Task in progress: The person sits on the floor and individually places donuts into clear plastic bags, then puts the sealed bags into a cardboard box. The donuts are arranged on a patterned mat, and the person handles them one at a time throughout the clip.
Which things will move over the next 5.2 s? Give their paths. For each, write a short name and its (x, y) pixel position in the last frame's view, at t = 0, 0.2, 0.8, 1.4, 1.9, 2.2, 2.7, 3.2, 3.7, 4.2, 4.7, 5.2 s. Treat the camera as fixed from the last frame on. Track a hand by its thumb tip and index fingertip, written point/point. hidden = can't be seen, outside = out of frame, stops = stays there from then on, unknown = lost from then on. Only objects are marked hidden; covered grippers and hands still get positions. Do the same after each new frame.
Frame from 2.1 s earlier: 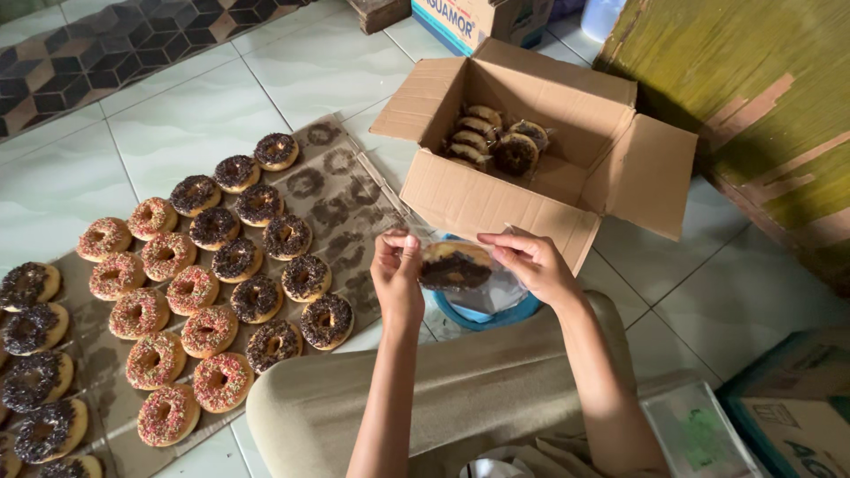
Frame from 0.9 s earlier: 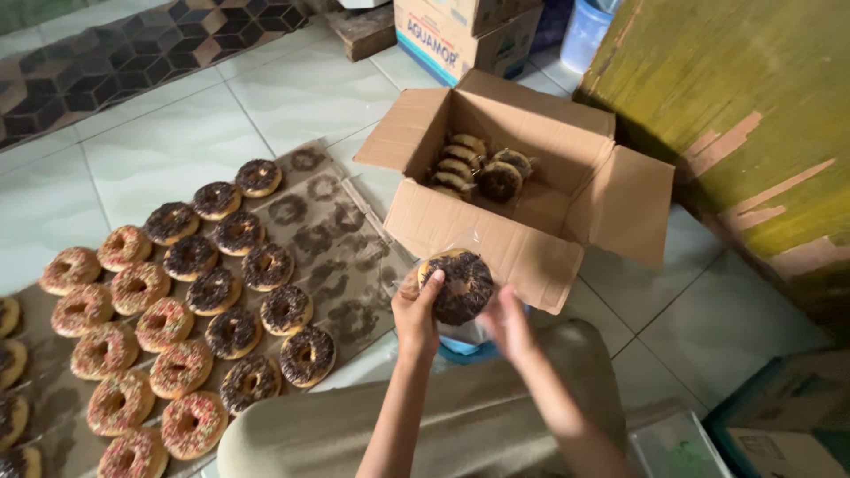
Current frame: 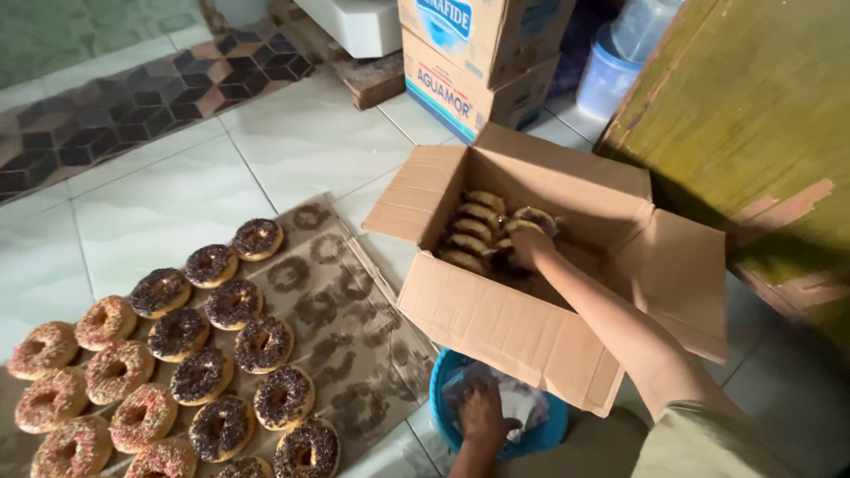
clear plastic bag: hidden hidden (459, 370) (451, 429) (524, 465) (508, 472) (440, 476) (501, 457) (395, 404) (354, 384) (278, 318) (250, 327)
left hand: (517, 424)/(490, 379) (505, 415)/(491, 392) (461, 393)/(456, 395) (467, 457)/(452, 459) (496, 438)/(486, 436) (485, 408)/(491, 429) (471, 444)/(496, 415) (432, 425)/(456, 387) (341, 412)/(367, 399) (293, 394)/(324, 380) (219, 328)/(252, 316) (196, 332)/(229, 313)
right hand: (511, 252)/(501, 239) (512, 252)/(516, 224) (538, 353)/(521, 352) (484, 426)/(479, 400) (514, 440)/(502, 425) (561, 452)/(526, 477) outside outside/(450, 442) (498, 452)/(486, 455) outside (364, 360)/(362, 349) (271, 263)/(292, 213)

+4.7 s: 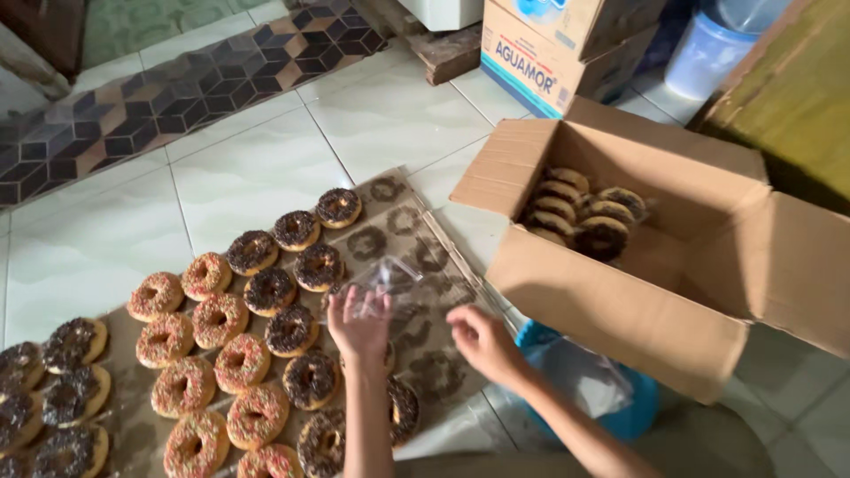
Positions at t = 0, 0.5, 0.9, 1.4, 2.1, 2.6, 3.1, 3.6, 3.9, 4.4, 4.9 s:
chocolate sprinkle donut: (339, 208) (339, 208) (369, 225) (489, 332) (597, 418) (587, 420) (560, 399) (564, 377) (541, 394) (563, 395) (507, 381)
clear plastic bag: (376, 288) (353, 294) (354, 305) (396, 295) (523, 383) (572, 413) (565, 409) (570, 388) (553, 417) (570, 411) (507, 379)
left hand: (328, 293)/(351, 285) (309, 294)/(333, 280) (312, 304)/(339, 291) (345, 305)/(368, 291) (505, 395)/(495, 354) (543, 401)/(552, 380) (569, 416)/(558, 388) (544, 406)/(542, 390) (484, 394)/(544, 365) (508, 379)/(563, 367) (447, 389)/(512, 359)
right hand: (457, 334)/(455, 324) (357, 238)/(380, 192) (360, 240)/(396, 206) (501, 351)/(532, 300) (589, 446)/(656, 385) (590, 472)/(659, 415) (597, 452)/(647, 405) (618, 419)/(614, 412) outside/(591, 475) outside outside

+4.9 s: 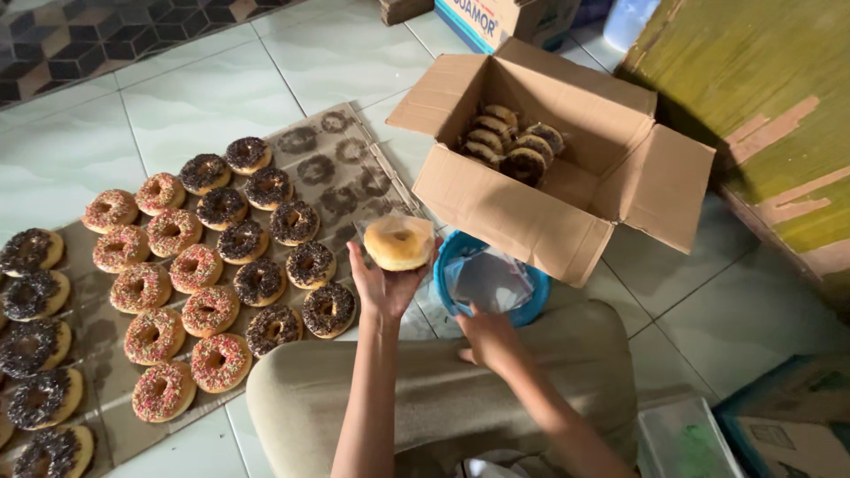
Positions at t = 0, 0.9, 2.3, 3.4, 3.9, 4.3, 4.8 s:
chocolate sprinkle donut: (398, 243) (473, 287) (470, 269) (493, 276) (470, 247) (548, 147) (509, 164)
clear plastic bag: (398, 242) (471, 277) (470, 265) (489, 270) (469, 245) (543, 144) (509, 164)
left hand: (348, 247)/(405, 228) (438, 266)/(445, 261) (424, 238)/(424, 241) (480, 265)/(483, 246) (453, 239)/(455, 225) (473, 251)/(477, 260) (476, 272)/(475, 277)
right hand: (440, 346)/(444, 334) (489, 255)/(491, 252) (512, 259)/(499, 246) (516, 229)/(529, 201) (533, 261)/(504, 248) (536, 168)/(555, 149) (512, 170)/(511, 149)

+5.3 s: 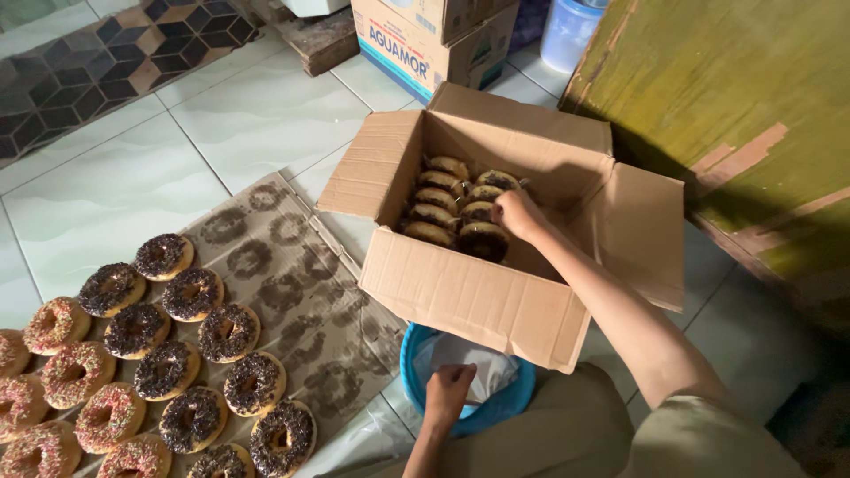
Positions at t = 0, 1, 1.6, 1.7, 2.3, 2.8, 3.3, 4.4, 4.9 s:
clear plastic bag: hidden (475, 371) (481, 376) (479, 380) (455, 440) (476, 457) (375, 437) (209, 380) (229, 365)
left hand: (471, 366)/(466, 369) (452, 369)/(452, 354) (463, 379)/(462, 372) (460, 384)/(458, 380) (456, 474)/(417, 444) (433, 392)/(434, 407) (406, 397)/(429, 382) (143, 395)/(165, 380) (166, 380)/(187, 366)
right hand: (497, 210)/(494, 211) (429, 438)/(427, 432) (495, 434)/(494, 425) (494, 408)/(502, 412) (449, 411)/(439, 393) (483, 417)/(463, 434) (422, 466)/(369, 434) (344, 455)/(336, 435) outside/(286, 412)

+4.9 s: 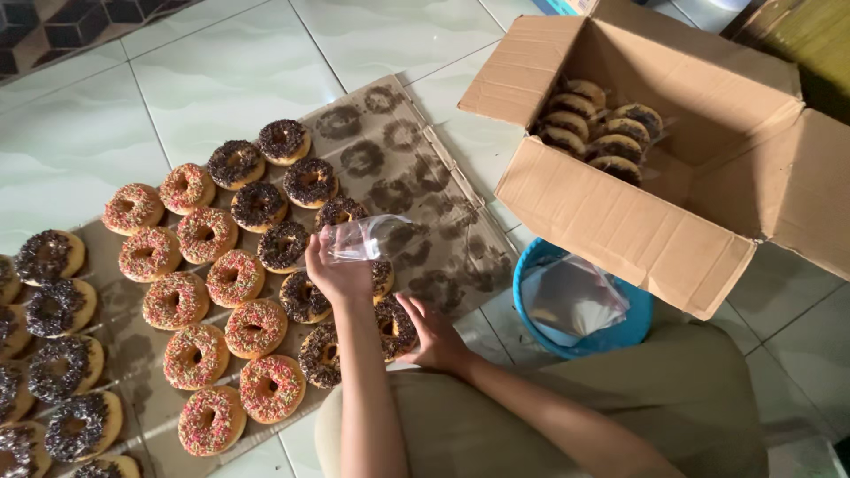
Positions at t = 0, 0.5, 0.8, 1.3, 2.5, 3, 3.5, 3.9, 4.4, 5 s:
chocolate sprinkle donut: (392, 328) (451, 245) (451, 245) (458, 225) (514, 272) (510, 317) (554, 332) (552, 331) (506, 307) (554, 327)
clear plastic bag: (361, 239) (370, 237) (371, 238) (376, 241) (460, 247) (477, 296) (536, 321) (535, 323) (501, 305) (539, 313)
left hand: (312, 240)/(327, 232) (320, 235)/(334, 226) (323, 233)/(338, 227) (334, 232)/(350, 225) (446, 250)/(419, 211) (463, 293)/(469, 266) (532, 327)/(542, 302) (534, 323)/(540, 304) (520, 312)/(509, 291) (472, 309)/(485, 286)
right hand: (400, 361)/(400, 295) (446, 315)/(483, 270) (454, 292)/(490, 252) (446, 265)/(492, 219) (511, 301)/(568, 241) (510, 356)/(571, 291) (552, 371)/(620, 311) (562, 378)/(618, 322) (593, 335)/(594, 303) (573, 355)/(573, 344)

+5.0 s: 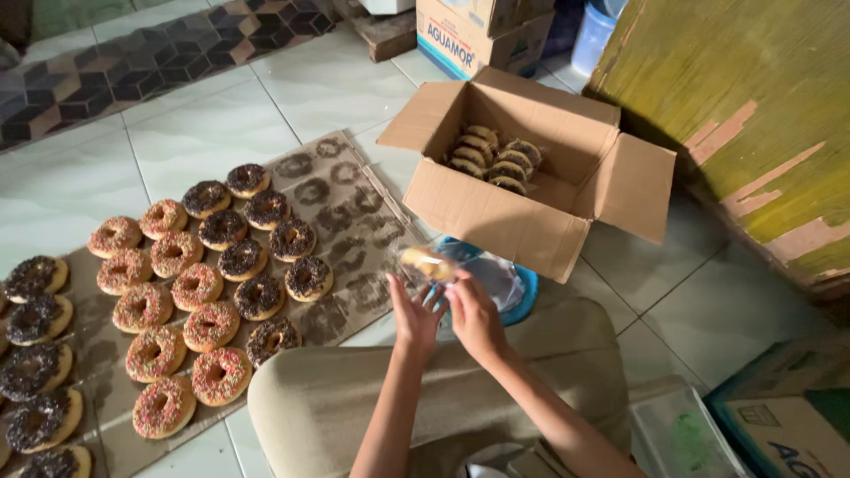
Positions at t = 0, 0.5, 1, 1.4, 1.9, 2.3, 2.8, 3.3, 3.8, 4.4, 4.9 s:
chocolate sprinkle donut: (429, 264) (437, 270) (403, 261) (424, 269) (467, 303) (486, 301) (470, 280) (466, 278) (466, 272) (477, 278) (460, 262)
clear plastic bag: (429, 267) (437, 275) (403, 260) (432, 271) (465, 292) (484, 290) (472, 275) (466, 274) (466, 270) (476, 276) (459, 259)
left hand: (391, 280)/(408, 271) (390, 258)/(437, 252) (353, 258)/(401, 241) (385, 261)/(428, 248) (433, 284)/(440, 282) (451, 271)/(458, 274) (429, 243)/(433, 248) (426, 243)/(425, 246) (428, 249)/(426, 247) (466, 269)/(465, 249) (440, 253)/(442, 238)
right hand: (451, 293)/(450, 285) (440, 324)/(441, 316) (464, 347)/(464, 349) (461, 288)/(465, 276) (478, 270)/(482, 270) (510, 268)/(505, 268) (509, 268)/(507, 264) (504, 267)/(490, 255) (504, 256)/(496, 255) (497, 239)/(498, 239) (492, 302)/(483, 273)

